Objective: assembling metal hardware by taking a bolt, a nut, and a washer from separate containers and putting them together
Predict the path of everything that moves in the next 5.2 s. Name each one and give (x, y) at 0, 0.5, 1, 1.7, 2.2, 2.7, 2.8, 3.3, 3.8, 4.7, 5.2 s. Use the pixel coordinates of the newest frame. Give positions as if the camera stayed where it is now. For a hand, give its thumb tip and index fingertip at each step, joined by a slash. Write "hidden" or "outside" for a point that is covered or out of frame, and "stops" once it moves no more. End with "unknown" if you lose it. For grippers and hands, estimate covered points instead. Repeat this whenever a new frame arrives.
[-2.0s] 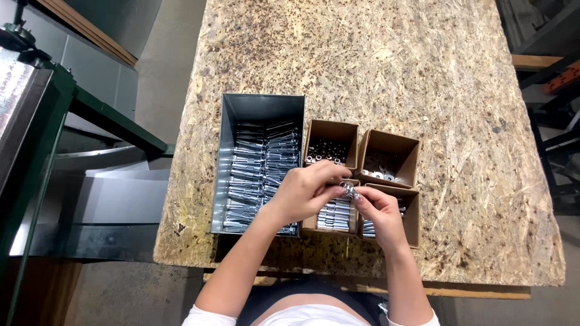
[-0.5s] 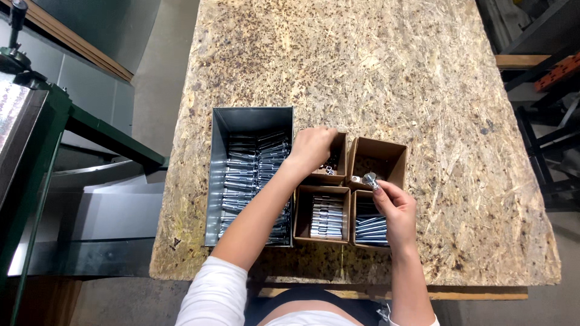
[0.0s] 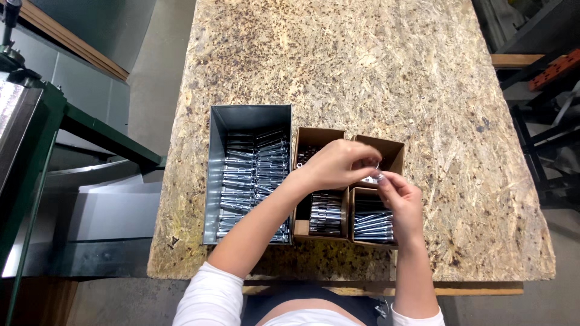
steel anchor bolt: (378, 176) (431, 184) (390, 189) (397, 204) (375, 207) hidden hidden hidden hidden hidden hidden
steel anchor sleeve: hidden (429, 181) (386, 186) hidden hidden hidden hidden hidden hidden hidden hidden
left hand: (376, 174)/(381, 162) (380, 170)/(383, 173) (390, 172)/(395, 171) (320, 207)/(321, 206) (321, 212)/(319, 208) (265, 206)/(265, 206) (251, 205)/(251, 206) (266, 221)/(269, 206) (282, 221)/(283, 210) (305, 220)/(306, 208) (306, 215)/(298, 229)
right hand: (379, 178)/(374, 173) (434, 186)/(424, 184) (399, 192)/(392, 186) (403, 210)/(400, 203) (393, 218)/(383, 206) (380, 221)/(378, 217) (379, 222)/(377, 216) (363, 224)/(360, 210) (340, 230)/(329, 225) (310, 217)/(302, 218) (314, 226)/(308, 226)

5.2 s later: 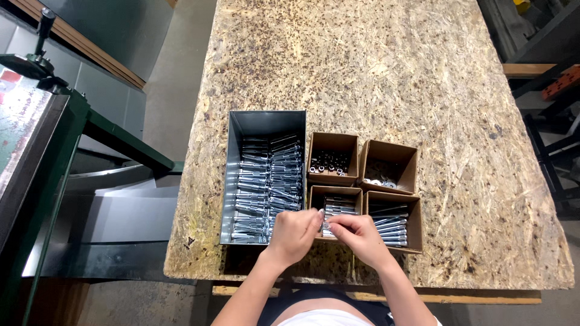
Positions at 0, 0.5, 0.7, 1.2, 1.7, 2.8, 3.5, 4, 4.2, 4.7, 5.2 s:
steel anchor bolt: (325, 221) (330, 222) (331, 222) (329, 222) (329, 224) (332, 223) (341, 216) (366, 210) (378, 207) (387, 188) (411, 192)
flat steel washer: (324, 219) (328, 222) (329, 222) (328, 221) hidden hidden (337, 214) (363, 208) (376, 204) (386, 183) (380, 164)
left hand: (320, 215)/(312, 229) (319, 222)/(326, 217) (316, 219)/(318, 222) (318, 220)/(322, 210) (324, 215)/(315, 228) (325, 206)/(316, 227) (318, 188)/(319, 205) (337, 162)/(340, 161) (339, 164)/(343, 166) (380, 193)/(388, 175) (386, 175)/(391, 161)
right hand: (328, 226)/(321, 227) (336, 223)/(329, 227) (336, 225)/(328, 228) (335, 226)/(327, 230) (331, 227)/(326, 234) (333, 224)/(333, 237) (345, 218)/(337, 226) (371, 210)/(362, 216) (382, 208)/(372, 210) (385, 190)/(377, 192) (416, 195)/(406, 193)

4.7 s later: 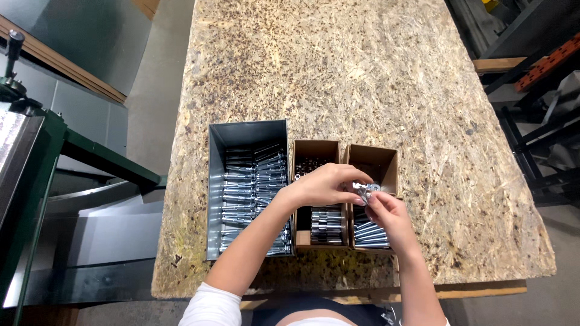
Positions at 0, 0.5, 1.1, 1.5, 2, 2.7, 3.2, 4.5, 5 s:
steel anchor bolt: (370, 193) (394, 196) (402, 208) (380, 208) (335, 221) (390, 213) (369, 231) hidden hidden
flat steel washer: (368, 189) (362, 170) hidden hidden hidden hidden hidden hidden hidden
steel anchor sleeve: hidden (393, 194) (401, 206) (378, 207) (333, 221) hidden hidden hidden hidden
left hand: (362, 200)/(369, 181) (368, 181)/(372, 166) (362, 177)/(364, 176) (365, 184)/(365, 184) (331, 231)/(327, 226) (309, 229)/(319, 223) (309, 242)/(304, 247) (277, 232)/(275, 234) (269, 240)/(273, 226)
right hand: (368, 196)/(361, 198) (399, 198)/(389, 197) (408, 207)/(395, 206) (388, 209)/(380, 208) (337, 224)/(328, 226) (397, 221)/(392, 216) (370, 234)/(365, 226) (386, 240)/(383, 244) (346, 237)/(343, 238)

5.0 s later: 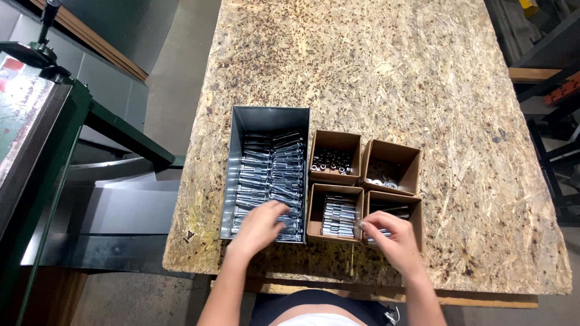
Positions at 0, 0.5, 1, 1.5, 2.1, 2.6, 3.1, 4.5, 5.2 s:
steel anchor bolt: hidden hidden (285, 202) (314, 216) (323, 220) (321, 214) (321, 219) (326, 195) (346, 214)
small hex nut: hidden hidden (275, 199) (310, 214) (319, 217) (318, 213) (317, 217) hidden hidden
left hand: (283, 223)/(288, 210) (285, 230)/(300, 216) (278, 203)/(283, 191) (313, 222)/(315, 208) (316, 217)/(315, 216) (309, 212)/(319, 207) (313, 216)/(319, 212) (251, 202)/(262, 205) (284, 255)/(286, 257)
right hand: (361, 227)/(358, 228) (350, 220)/(344, 222) (331, 221)/(322, 211) (320, 219)/(310, 219) (326, 223)/(319, 220) (324, 215)/(317, 216) (324, 220)/(317, 222) (327, 200)/(322, 200) (351, 218)/(344, 216)

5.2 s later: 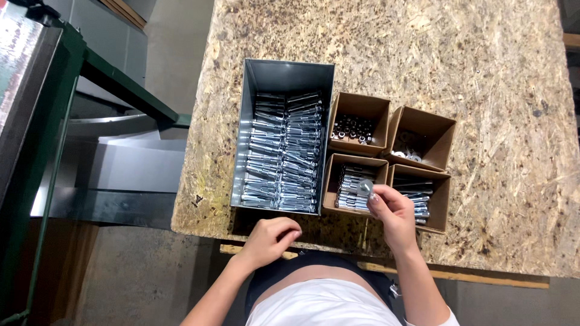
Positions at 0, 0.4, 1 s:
steel anchor bolt: (366, 189) (365, 208) (360, 210)
left hand: (296, 227)/(299, 230) (294, 234)/(298, 234) (296, 250)/(308, 252)
right hand: (372, 194)/(365, 192) (370, 212)/(363, 211) (366, 216)/(359, 212)

